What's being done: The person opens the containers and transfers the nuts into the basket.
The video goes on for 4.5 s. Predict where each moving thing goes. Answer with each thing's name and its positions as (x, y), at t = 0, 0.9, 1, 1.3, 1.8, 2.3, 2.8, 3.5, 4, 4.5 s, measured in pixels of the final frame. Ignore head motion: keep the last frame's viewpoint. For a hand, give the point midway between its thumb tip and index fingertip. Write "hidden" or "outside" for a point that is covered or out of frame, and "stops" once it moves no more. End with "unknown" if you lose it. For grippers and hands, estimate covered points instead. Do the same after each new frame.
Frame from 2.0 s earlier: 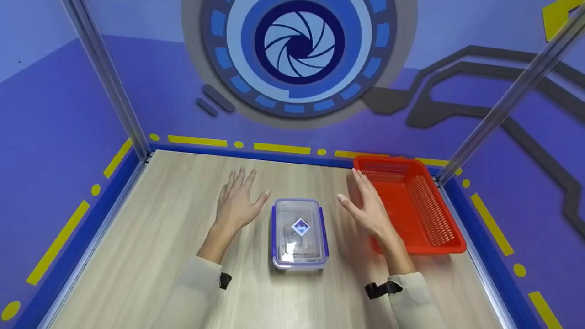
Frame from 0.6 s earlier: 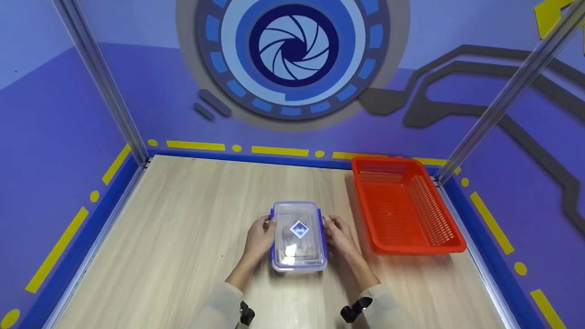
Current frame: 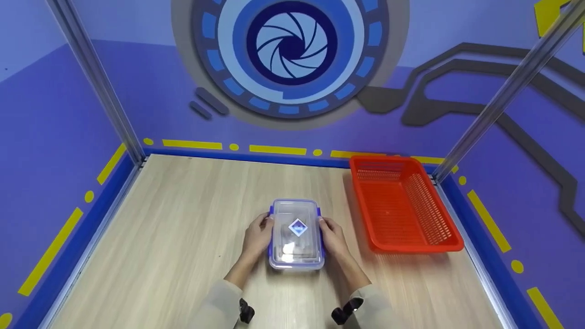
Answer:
right hand: (322, 221) (321, 224) (322, 225) (322, 225) (322, 227) (323, 226) (324, 227) (322, 230) (325, 236) (328, 229)

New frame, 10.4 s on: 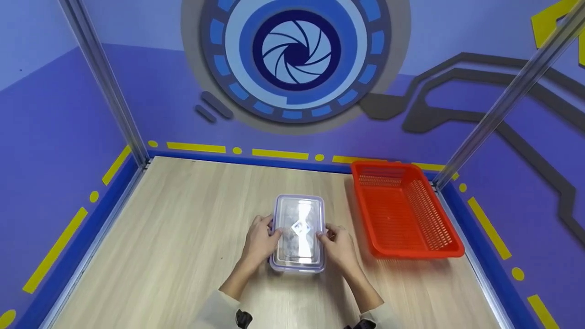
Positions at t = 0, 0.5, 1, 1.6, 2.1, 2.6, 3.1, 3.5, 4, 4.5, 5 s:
clear container lid with blue rim: (298, 232) (294, 222) (291, 203) (288, 193) (288, 202) (281, 208) (255, 210) (235, 213) (220, 221) (214, 232) (215, 234)
left hand: (280, 225) (276, 215) (268, 197) (258, 188) (258, 199) (256, 202) (233, 202) (214, 206) (200, 217) (196, 224) (197, 228)
right hand: (323, 233) (320, 225) (317, 209) (322, 198) (320, 202) (312, 208) (288, 210) (268, 214) (252, 220) (246, 232) (246, 232)

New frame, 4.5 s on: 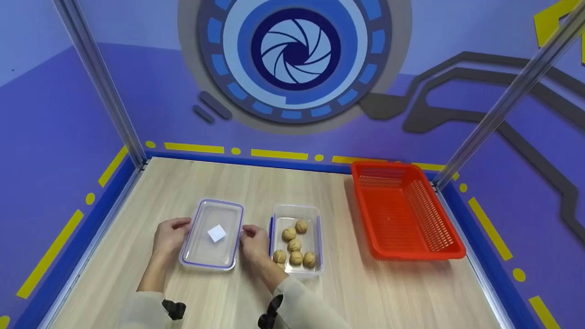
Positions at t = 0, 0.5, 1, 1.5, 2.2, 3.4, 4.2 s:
left hand: (194, 227) (195, 230) (194, 234) (193, 234) (191, 232) (269, 222) (279, 230)
right hand: (245, 233) (245, 234) (246, 243) (245, 243) (241, 235) (297, 224) (293, 231)

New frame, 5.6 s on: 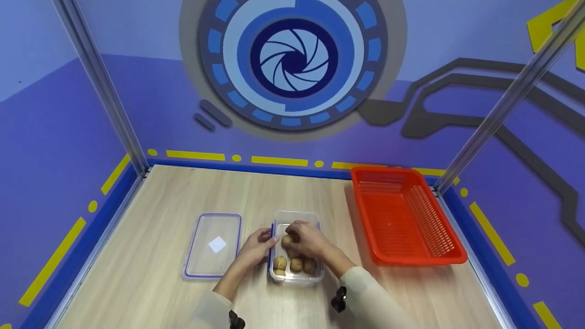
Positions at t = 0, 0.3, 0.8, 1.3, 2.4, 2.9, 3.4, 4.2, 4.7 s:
walnut: (287, 241) (287, 240) (288, 236) (300, 231) (365, 213) (385, 212) (385, 220) (379, 225) (378, 231)
right hand: (289, 241) (289, 240) (291, 237) (302, 234) (367, 216) (388, 215) (389, 222) (381, 226) (379, 230)

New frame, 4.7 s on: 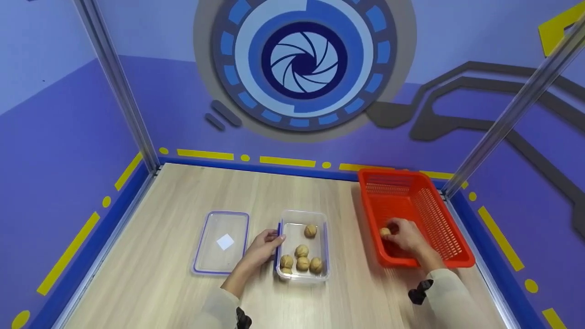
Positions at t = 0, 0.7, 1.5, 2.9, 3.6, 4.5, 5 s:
walnut: (311, 231) (311, 231) (311, 231) (308, 230) (309, 232) (330, 228) (373, 215)
right hand: (385, 232) (378, 208) (321, 222) (309, 233) (310, 233) (331, 231) (375, 218)

